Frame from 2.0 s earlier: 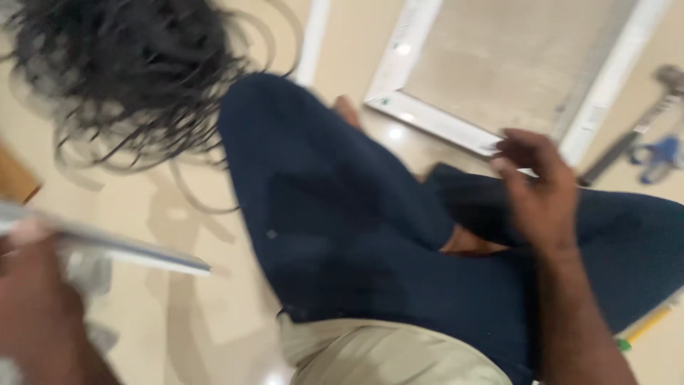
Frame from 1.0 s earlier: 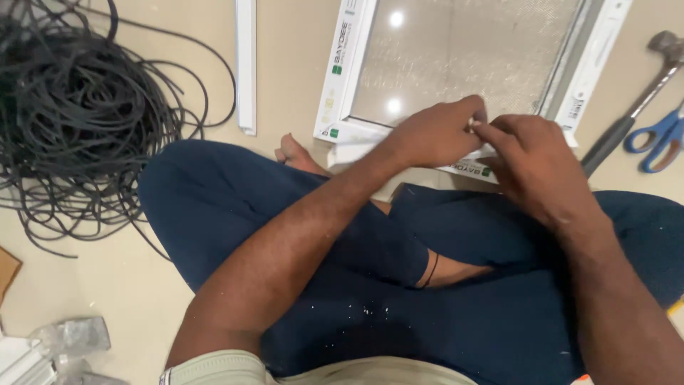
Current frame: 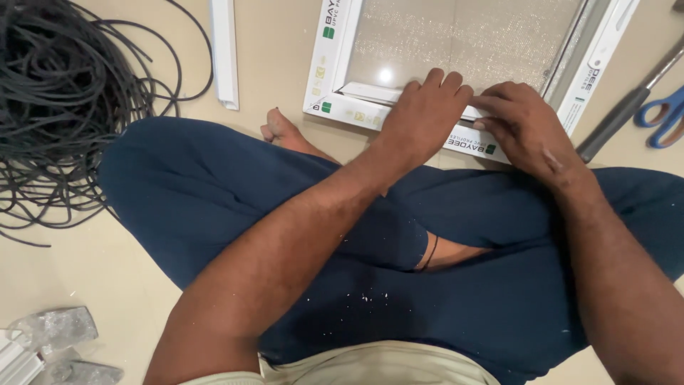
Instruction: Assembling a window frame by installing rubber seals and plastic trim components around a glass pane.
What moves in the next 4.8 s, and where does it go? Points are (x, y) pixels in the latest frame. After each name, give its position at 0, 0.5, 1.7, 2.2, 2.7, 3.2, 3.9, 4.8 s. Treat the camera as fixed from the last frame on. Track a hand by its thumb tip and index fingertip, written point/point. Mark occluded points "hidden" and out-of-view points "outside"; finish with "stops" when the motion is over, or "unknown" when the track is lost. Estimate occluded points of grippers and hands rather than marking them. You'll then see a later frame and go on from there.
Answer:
white plastic trim strip: (438, 106) (434, 107) (437, 117) (433, 120) (431, 111) (427, 117) (426, 107) (426, 110)
claw hammer with black grip: (639, 94) (639, 94) (652, 85) (510, 78) (426, 71) (490, 70) (528, 83) (496, 84)
left hand: (452, 112)/(460, 96) (449, 120)/(455, 98) (465, 158)/(494, 109) (467, 170)/(482, 120) (458, 154)/(480, 118) (467, 138)/(456, 116) (468, 123)/(462, 105) (465, 122)/(462, 106)
right hand: (477, 124)/(470, 99) (473, 123)/(465, 99) (629, 101)/(647, 92) (523, 103)/(524, 52) (436, 86)/(420, 52) (495, 88)/(491, 39) (527, 105)/(537, 54) (503, 93)/(499, 44)

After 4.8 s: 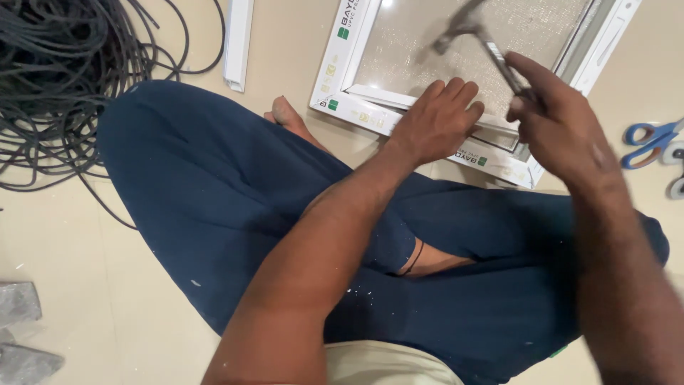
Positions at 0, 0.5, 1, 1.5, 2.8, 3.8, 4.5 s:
white plastic trim strip: (438, 110) (433, 115) (426, 107) (439, 98) (435, 83) (439, 84) (430, 82)
claw hammer with black grip: (518, 91) (455, 70) (437, 77) (524, 81) (612, 161) (597, 169) (581, 169)
left hand: (475, 126)/(474, 110) (472, 135)/(473, 111) (467, 129)/(469, 107) (473, 119)/(468, 99) (460, 134)/(498, 72) (458, 132)/(491, 67) (454, 132)/(477, 73)
right hand: (520, 100)/(520, 53) (460, 84)/(440, 47) (442, 84)/(420, 52) (516, 108)/(511, 55) (592, 167)/(614, 132) (584, 179)/(604, 144) (576, 178)/(597, 141)

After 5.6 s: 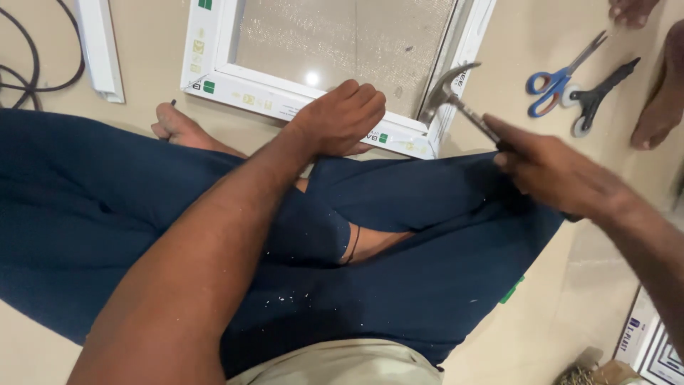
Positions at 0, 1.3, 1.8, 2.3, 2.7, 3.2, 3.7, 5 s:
white plastic trim strip: (318, 98) (346, 114) (346, 114) (346, 114) (346, 114) (346, 114) (286, 11) outside
white window frame with glass pane: (344, 27) hidden hidden (382, 32) (386, 15) outside outside outside
claw hammer with black grip: (497, 139) (462, 117) (389, 100) (330, 114) (346, 107) (582, 90) (552, 62) (552, 62)
right hand: (498, 156)/(493, 113) (467, 135)/(462, 87) (379, 116)/(374, 73) (343, 145)/(322, 95) (366, 146)/(339, 94) (575, 106)/(603, 81) (487, 102)/(492, 62) (359, 119)/(345, 95)

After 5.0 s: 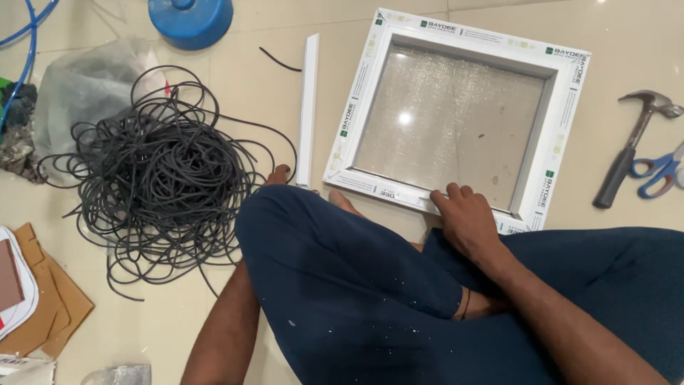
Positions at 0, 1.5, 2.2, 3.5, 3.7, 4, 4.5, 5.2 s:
claw hammer with black grip: (628, 148) (628, 148) (628, 148) outside (654, 173) (618, 198) (610, 174) (621, 185)
white plastic trim strip: (308, 112) (445, 166) (462, 190) (445, 164) (443, 171) (442, 177) (450, 177) (438, 191)
left hand: (313, 188)/(292, 169) (372, 127)/(391, 121) (398, 164)/(410, 153) (501, 222)/(510, 168) (495, 221)/(510, 182) (492, 216)/(498, 189) (503, 217)/(503, 191) (496, 208)/(490, 209)
right hand: (450, 214)/(439, 199) (681, 191)/outside outside outside (669, 197)/(660, 156) (649, 213)/(625, 187) (633, 189)/(611, 154) (638, 204)/(628, 166)

